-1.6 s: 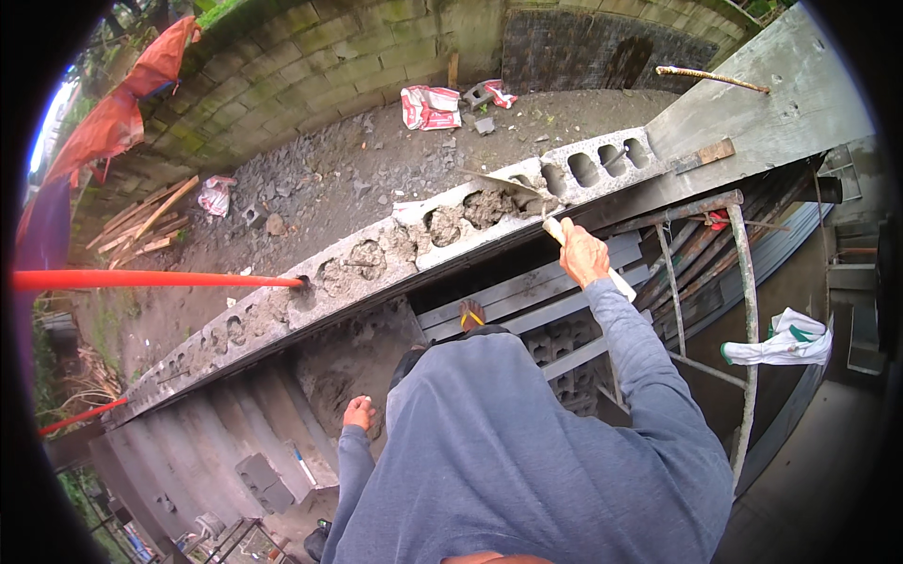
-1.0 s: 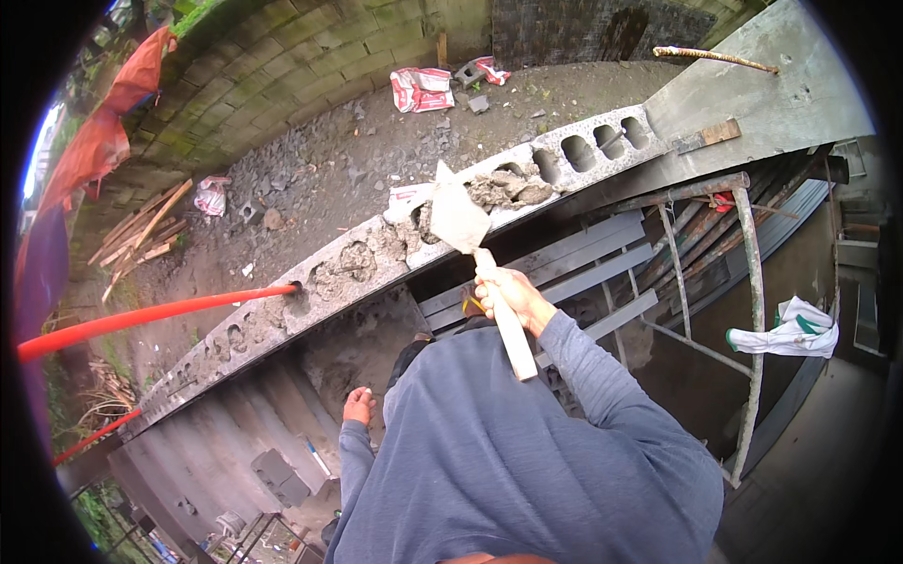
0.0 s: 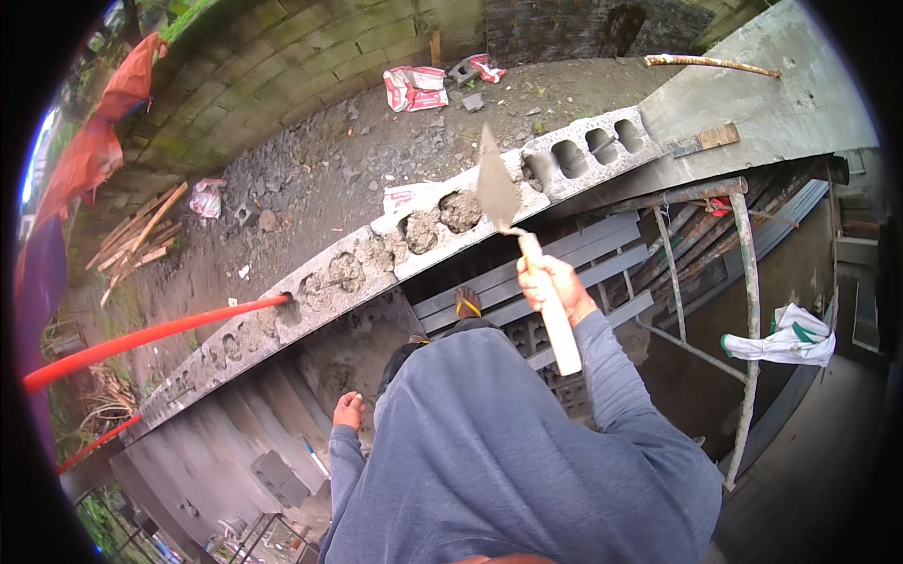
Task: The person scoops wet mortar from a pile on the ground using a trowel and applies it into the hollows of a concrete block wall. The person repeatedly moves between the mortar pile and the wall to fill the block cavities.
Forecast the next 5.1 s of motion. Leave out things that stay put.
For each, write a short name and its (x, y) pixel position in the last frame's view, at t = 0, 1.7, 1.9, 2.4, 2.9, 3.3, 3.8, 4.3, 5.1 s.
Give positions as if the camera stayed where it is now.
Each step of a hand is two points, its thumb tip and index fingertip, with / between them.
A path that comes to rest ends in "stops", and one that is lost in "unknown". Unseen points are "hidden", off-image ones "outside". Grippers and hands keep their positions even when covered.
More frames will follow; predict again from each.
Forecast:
pointed metal trowel with wooden handle: (523, 237) (495, 236) (397, 311) (374, 374) (338, 360) (386, 367) (365, 393) (373, 382) (371, 393)
left hand: (359, 395)/(357, 394) (429, 448)/(428, 448) (421, 448)/(419, 448) (422, 440)/(418, 440) (408, 455)/(403, 451) stops
right hand: (535, 255)/(523, 267) (485, 276)/(490, 263) (428, 345)/(428, 334) (388, 381)/(387, 368) (353, 363)/(350, 355) (397, 372)/(393, 365) (376, 398)/(377, 396) (385, 388)/(381, 380) (380, 397)/(382, 394)

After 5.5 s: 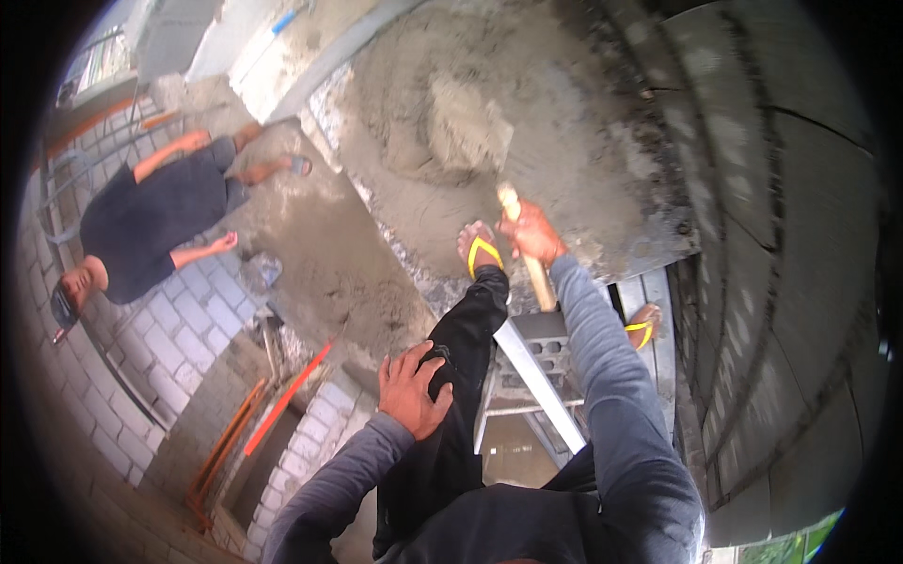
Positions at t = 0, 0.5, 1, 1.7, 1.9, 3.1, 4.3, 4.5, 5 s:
pointed metal trowel with wooden handle: (504, 188) (631, 506) outside outside outside (712, 553) (705, 559) (701, 563) (720, 563)
left hand: (448, 390)/(441, 362) (451, 368)/(433, 336) (563, 363)/(544, 331) (684, 481)/(680, 457) (684, 468)/(677, 449) (697, 498)/(697, 481) (703, 516)/(710, 497) (661, 523)/(663, 506) (646, 504)/(646, 479)
right hand: (500, 227)/(506, 222) (591, 546)/(597, 524) outside outside outside (703, 553)/(702, 552) (695, 560)/(694, 558) outside/(687, 563) outside

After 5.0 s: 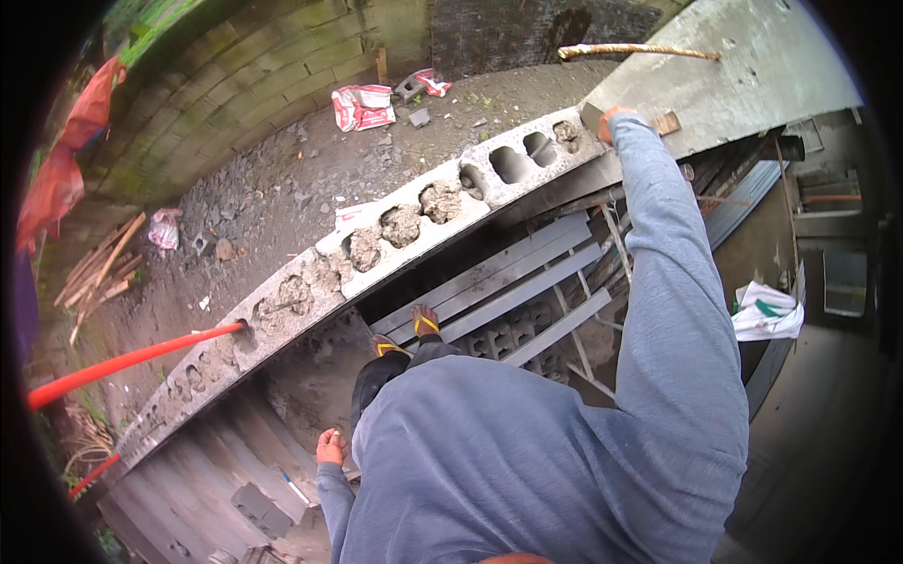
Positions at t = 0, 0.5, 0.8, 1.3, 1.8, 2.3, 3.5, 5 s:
pointed metal trowel with wooden handle: (600, 123) (601, 121) (609, 111) (685, 142) (376, 325) (351, 402) (339, 417) (328, 448)
left hand: (336, 432)/(334, 429) (338, 445)/(337, 444) (348, 456)/(347, 456) (381, 451)/(377, 439) (387, 441)/(386, 439) (396, 451)/(393, 452) (386, 472)/(380, 469) (390, 463)/(383, 464)
right hand: (609, 131)/(612, 126) (612, 117)/(615, 109) (613, 108)/(615, 102) (711, 177)/(716, 156) (404, 331)/(417, 317) (362, 403)/(365, 396) (351, 418)/(345, 412) (343, 456)/(340, 451)

